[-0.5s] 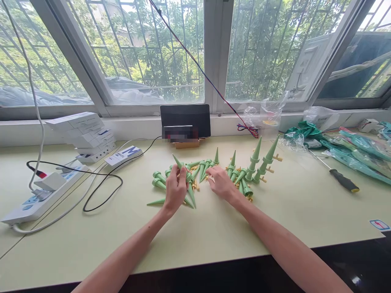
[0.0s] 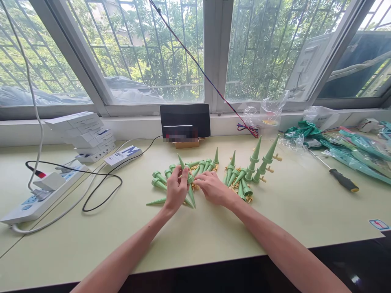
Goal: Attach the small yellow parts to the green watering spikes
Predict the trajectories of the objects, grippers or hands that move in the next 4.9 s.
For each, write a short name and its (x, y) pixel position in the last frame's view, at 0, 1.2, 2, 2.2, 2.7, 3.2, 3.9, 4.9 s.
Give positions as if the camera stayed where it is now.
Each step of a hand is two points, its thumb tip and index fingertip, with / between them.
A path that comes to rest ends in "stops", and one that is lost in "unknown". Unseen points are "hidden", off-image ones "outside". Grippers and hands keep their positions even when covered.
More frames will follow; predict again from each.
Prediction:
small yellow valve: hidden (199, 183) (199, 184) (199, 184) (199, 180) (196, 175) stops
right hand: (202, 186)/(193, 188) (204, 183)/(204, 187) (204, 182)/(205, 186) (205, 181)/(205, 186) (207, 177)/(203, 184) (203, 174)/(196, 177) stops

